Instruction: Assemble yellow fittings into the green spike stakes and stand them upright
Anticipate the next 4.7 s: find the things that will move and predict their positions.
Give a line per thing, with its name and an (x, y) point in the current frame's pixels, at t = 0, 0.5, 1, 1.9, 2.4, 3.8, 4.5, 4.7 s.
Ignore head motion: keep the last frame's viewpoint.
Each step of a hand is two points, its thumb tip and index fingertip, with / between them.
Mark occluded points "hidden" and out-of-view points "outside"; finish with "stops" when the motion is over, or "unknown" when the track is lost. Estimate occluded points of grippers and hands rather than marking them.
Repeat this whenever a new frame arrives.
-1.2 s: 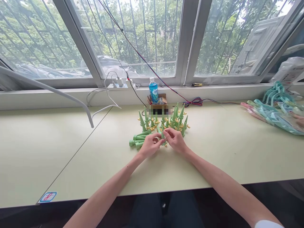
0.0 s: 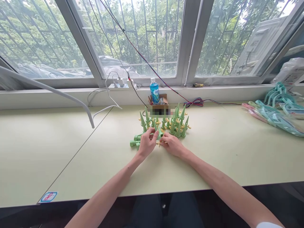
yellow valve fitting: (159, 143) (161, 136) (160, 136) (160, 137) (161, 136) (161, 136) (163, 135) (163, 135)
right hand: (161, 143)/(161, 144) (162, 138)/(162, 139) (162, 137)/(162, 138) (162, 138)/(162, 140) (163, 136)/(163, 139) (162, 137)/(163, 140) (164, 134)/(168, 142) (164, 134)/(168, 142)

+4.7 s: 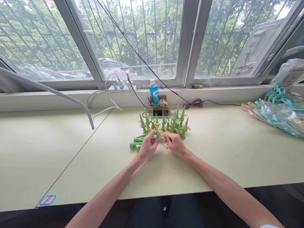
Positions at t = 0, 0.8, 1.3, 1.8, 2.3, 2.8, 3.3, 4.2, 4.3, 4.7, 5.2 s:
left hand: (162, 138)/(161, 137) (162, 137)/(161, 136) (162, 138)/(161, 137) (161, 134)/(159, 135) (161, 135)/(159, 138) (163, 138)/(161, 141) (161, 136)/(160, 139) (151, 130)/(156, 132) (153, 130)/(156, 132) (159, 133)/(159, 134) (160, 134)/(160, 132)
right hand: (164, 135)/(168, 143) (163, 136)/(166, 142) (163, 135)/(169, 144) (161, 139)/(162, 137) (162, 137)/(165, 141) (164, 135)/(170, 143) (162, 139)/(164, 143) (164, 135)/(166, 141) (164, 135)/(166, 140) (164, 136)/(168, 142) (165, 136)/(168, 142)

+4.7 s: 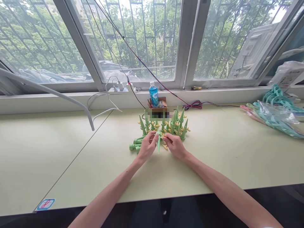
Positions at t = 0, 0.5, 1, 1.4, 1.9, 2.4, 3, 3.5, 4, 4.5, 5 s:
left hand: (159, 135)/(159, 135) (160, 136)/(159, 134) (161, 136)/(159, 135) (159, 134)/(157, 135) (161, 137)/(159, 135) (160, 136)/(160, 133) (159, 134)/(158, 139) (155, 131)/(159, 137) (159, 136)/(160, 134) (162, 140)/(156, 126) (156, 133)/(155, 130)

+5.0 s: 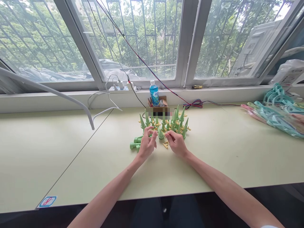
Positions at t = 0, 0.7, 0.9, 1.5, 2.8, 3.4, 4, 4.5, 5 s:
left hand: (156, 132)/(156, 129) (162, 135)/(160, 133) (163, 137)/(160, 133) (160, 135)/(158, 129) (162, 137)/(163, 143) (165, 142)/(165, 136) (164, 142)/(165, 137) (160, 134)/(160, 136) (162, 137)/(159, 144)

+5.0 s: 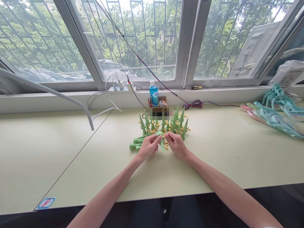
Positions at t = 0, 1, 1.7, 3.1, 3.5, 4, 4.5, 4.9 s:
left hand: (162, 137)/(159, 145) (159, 135)/(159, 139) (161, 135)/(162, 142) (161, 137)/(160, 136) (163, 136)/(160, 145) (166, 142)/(162, 139) (162, 138)/(159, 135) (157, 133)/(159, 145)

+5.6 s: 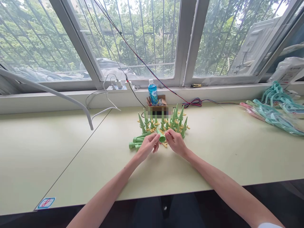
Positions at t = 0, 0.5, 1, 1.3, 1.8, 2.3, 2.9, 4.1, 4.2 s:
left hand: (160, 134)/(160, 142) (163, 137)/(162, 137) (164, 140)/(162, 135) (164, 141)/(163, 135) (164, 141)/(164, 137) (164, 140)/(165, 136) (162, 135)/(159, 134) (164, 138)/(161, 142) (164, 138)/(161, 142)

